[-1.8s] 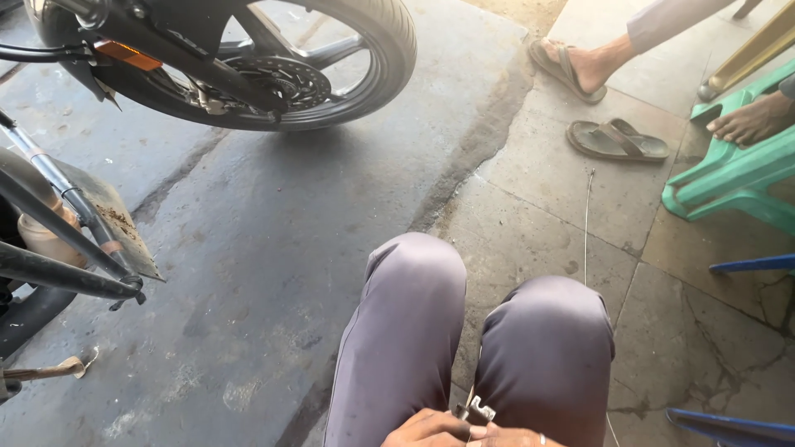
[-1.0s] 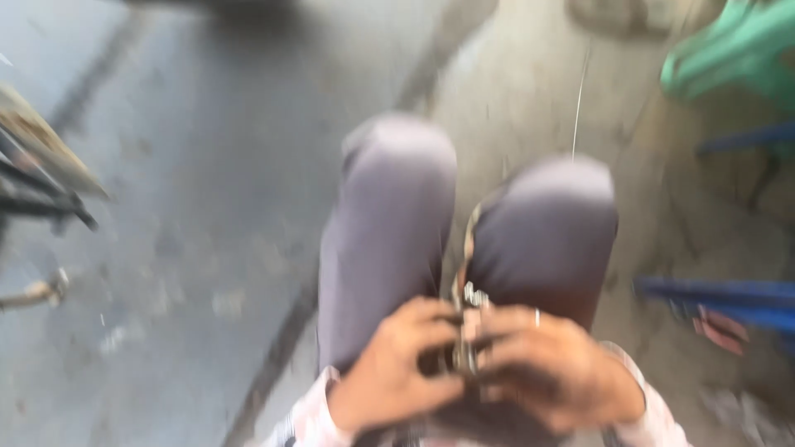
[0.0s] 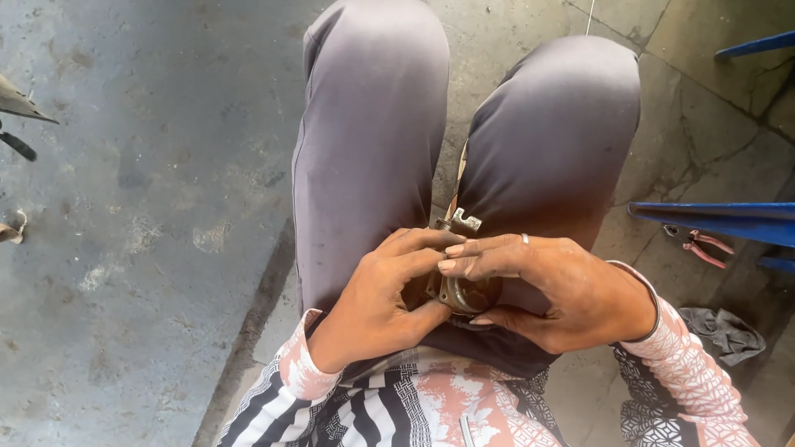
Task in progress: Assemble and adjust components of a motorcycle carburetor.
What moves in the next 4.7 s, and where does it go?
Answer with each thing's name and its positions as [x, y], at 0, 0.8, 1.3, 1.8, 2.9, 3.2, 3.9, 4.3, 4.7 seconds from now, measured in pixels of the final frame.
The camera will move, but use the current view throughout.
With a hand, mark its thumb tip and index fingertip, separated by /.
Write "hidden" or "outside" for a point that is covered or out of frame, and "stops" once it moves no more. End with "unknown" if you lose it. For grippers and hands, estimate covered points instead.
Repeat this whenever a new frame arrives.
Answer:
round metal carburetor cap: [470, 289] [460, 286] [476, 289] [494, 282] [491, 298] [503, 290] [546, 280] [541, 275] [488, 283]
long coil spring: hidden hidden hidden hidden [460, 289] [470, 289] [500, 281] [498, 283] hidden
left hand: [444, 304]/[458, 266] [440, 300]/[455, 263] [453, 323]/[456, 258] [464, 300]/[461, 264] [470, 321]/[463, 245] [471, 315]/[474, 260] [479, 308]/[476, 264] [480, 309]/[472, 267] [476, 302]/[471, 258]
right hand: [485, 319]/[467, 268] [477, 319]/[477, 271] [498, 330]/[500, 264] [516, 331]/[510, 266] [521, 339]/[516, 269] [538, 339]/[524, 271] [590, 316]/[600, 221] [574, 309]/[592, 217] [504, 332]/[499, 268]

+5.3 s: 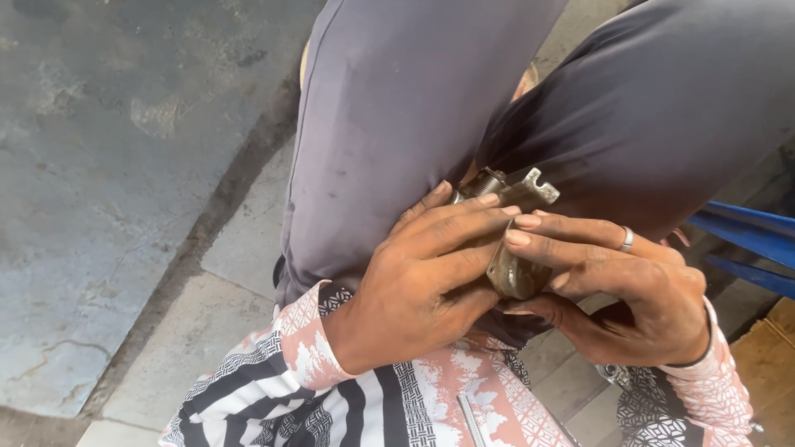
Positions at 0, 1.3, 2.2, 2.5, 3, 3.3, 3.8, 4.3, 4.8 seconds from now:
metal carburetor body: [497, 221] [495, 223] [491, 228] [492, 228] [486, 229] [485, 232] [492, 236] [486, 235] [484, 229]
round metal carburetor cap: [518, 264] [513, 271] [538, 268] [555, 281] [601, 282] [577, 289] [536, 293] [567, 291] [591, 279]
long coil spring: hidden hidden hidden [524, 296] [558, 289] [545, 281] [505, 310] [521, 305] [548, 286]
left hand: [504, 285]/[515, 249] [460, 271]/[494, 240] [497, 303]/[524, 264] [505, 317]/[535, 261] [531, 315]/[541, 265] [520, 298]/[526, 259] [505, 305]/[506, 285] [504, 330]/[534, 239] [527, 314]/[530, 273]
right hand: [520, 304]/[567, 269] [532, 303]/[555, 292] [547, 313]/[609, 303] [560, 333]/[631, 304] [622, 337]/[675, 243] [579, 340]/[591, 264] [552, 345]/[607, 301] [565, 343]/[595, 311] [603, 335]/[659, 261]

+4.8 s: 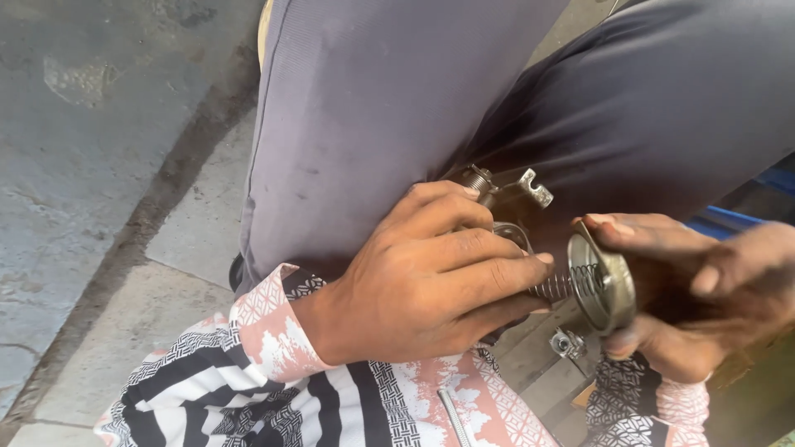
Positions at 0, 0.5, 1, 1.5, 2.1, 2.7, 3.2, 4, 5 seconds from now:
round metal carburetor cap: [601, 278] [578, 273] [534, 276] [516, 276] [515, 273] [508, 278] [507, 281] [500, 279] [505, 223]
left hand: [538, 316]/[546, 274] [531, 299]/[546, 258] [508, 300]/[518, 264] [504, 299]/[516, 256] [495, 290]/[517, 257] [483, 283]/[497, 264] [478, 288]/[498, 265] [474, 283]/[499, 247] [466, 274]/[548, 208]
right hand: [609, 336]/[679, 263] [573, 319]/[644, 264] [536, 336]/[606, 288] [519, 330]/[578, 294] [510, 324]/[566, 275] [500, 312]/[531, 283] [505, 303]/[530, 281] [499, 292]/[518, 281] [514, 271]/[539, 241]

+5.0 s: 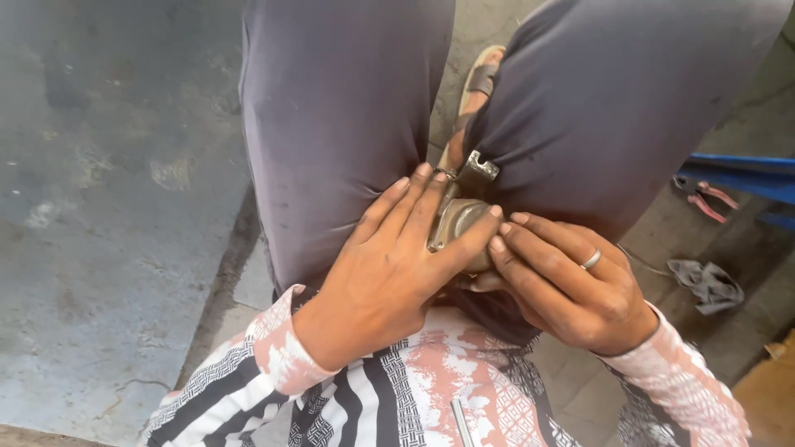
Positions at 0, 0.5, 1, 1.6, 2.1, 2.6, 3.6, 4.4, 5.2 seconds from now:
metal carburetor body: [462, 230] [462, 233] [470, 225] [441, 71] [457, 74] [440, 82] [454, 93] [457, 130] [429, 74]
round metal carburetor cap: [467, 228] [468, 211] [462, 161] outside outside outside outside [453, 5] outside
left hand: [447, 282]/[494, 209] [419, 293]/[493, 182] [437, 266]/[484, 92] [383, 168]/outside [407, 159]/outside [401, 179]/outside [410, 192]/outside [414, 218]/outside [437, 204]/outside
right hand: [488, 273]/[499, 241] [506, 248]/[496, 213] [506, 209]/[522, 92] [564, 122]/outside [527, 179]/outside [514, 167]/outside [537, 84]/outside [486, 100]/outside [589, 53]/outside

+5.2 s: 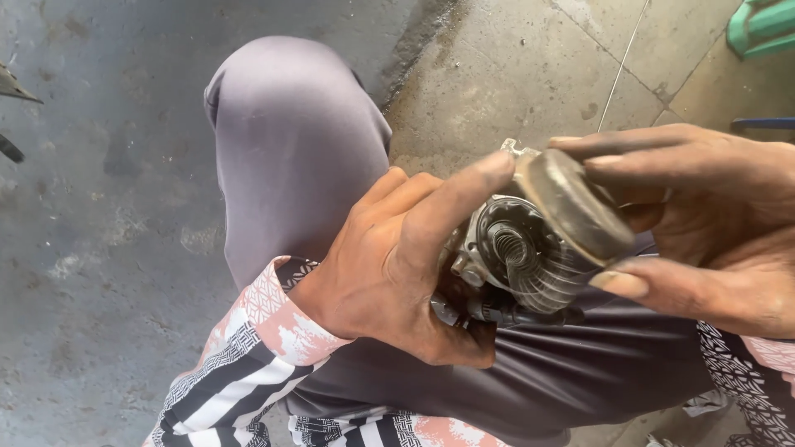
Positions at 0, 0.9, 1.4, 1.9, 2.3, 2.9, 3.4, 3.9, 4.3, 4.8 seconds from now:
metal carburetor body: [497, 261] [516, 261] [520, 287] [524, 307] [523, 303] [507, 267] [502, 263] [500, 253] [503, 252] [504, 258]
round metal carburetor cap: [575, 205] [655, 155] [681, 163] [650, 213] [634, 218] [657, 239] [590, 240] [596, 230] [590, 227] [561, 239]
long coil spring: [532, 267] [587, 196] [577, 206] [576, 256] [559, 257] [568, 262] [532, 256] [526, 253] [526, 249] hidden
left hand: [491, 336]/[495, 157] [472, 350]/[590, 246] [472, 366]/[580, 258] [472, 376]/[586, 292] [467, 376]/[579, 289] [481, 353]/[552, 234] [484, 346]/[534, 229] [494, 338]/[528, 215] [491, 337]/[535, 211] [488, 340]/[529, 233]
right hand: [602, 270]/[580, 176] [711, 208]/[662, 103] [764, 205]/[624, 111] [702, 269]/[587, 163] [663, 271]/[580, 168] [655, 320]/[689, 143] [595, 319]/[612, 174] [596, 301]/[634, 177] [580, 307]/[613, 187] [565, 316]/[579, 186]

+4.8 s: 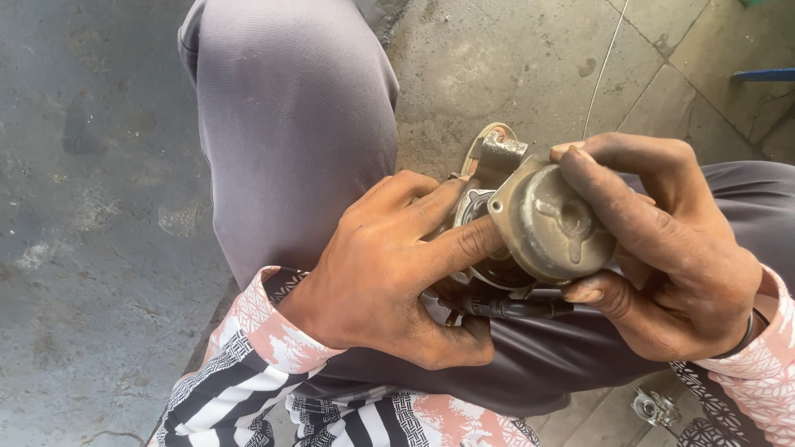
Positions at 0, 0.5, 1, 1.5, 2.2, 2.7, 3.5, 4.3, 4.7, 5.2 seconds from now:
metal carburetor body: [494, 242] [491, 241] [485, 245] [480, 236] [472, 229] [471, 237] [480, 244] [483, 241] stops
round metal carburetor cap: [556, 220] [548, 222] [543, 229] [535, 219] [531, 211] [520, 214] [519, 224] [526, 214] [521, 219] [528, 225]
left hand: [477, 329]/[523, 214] [476, 324]/[516, 218] [482, 330]/[511, 218] [480, 327]/[506, 203] [483, 309]/[499, 201] [483, 316]/[490, 201] [486, 311]/[492, 203] [482, 307]/[494, 190] [492, 302]/[497, 222] [493, 305]/[509, 211]
right hand: [560, 302]/[577, 162] [558, 296]/[561, 170] [571, 301]/[548, 170] [545, 273]/[535, 188] [536, 248]/[530, 187] [528, 265]/[527, 179] [536, 257]/[514, 196] [568, 234]/[528, 189] [558, 244]/[518, 197] [549, 252]/[528, 202]

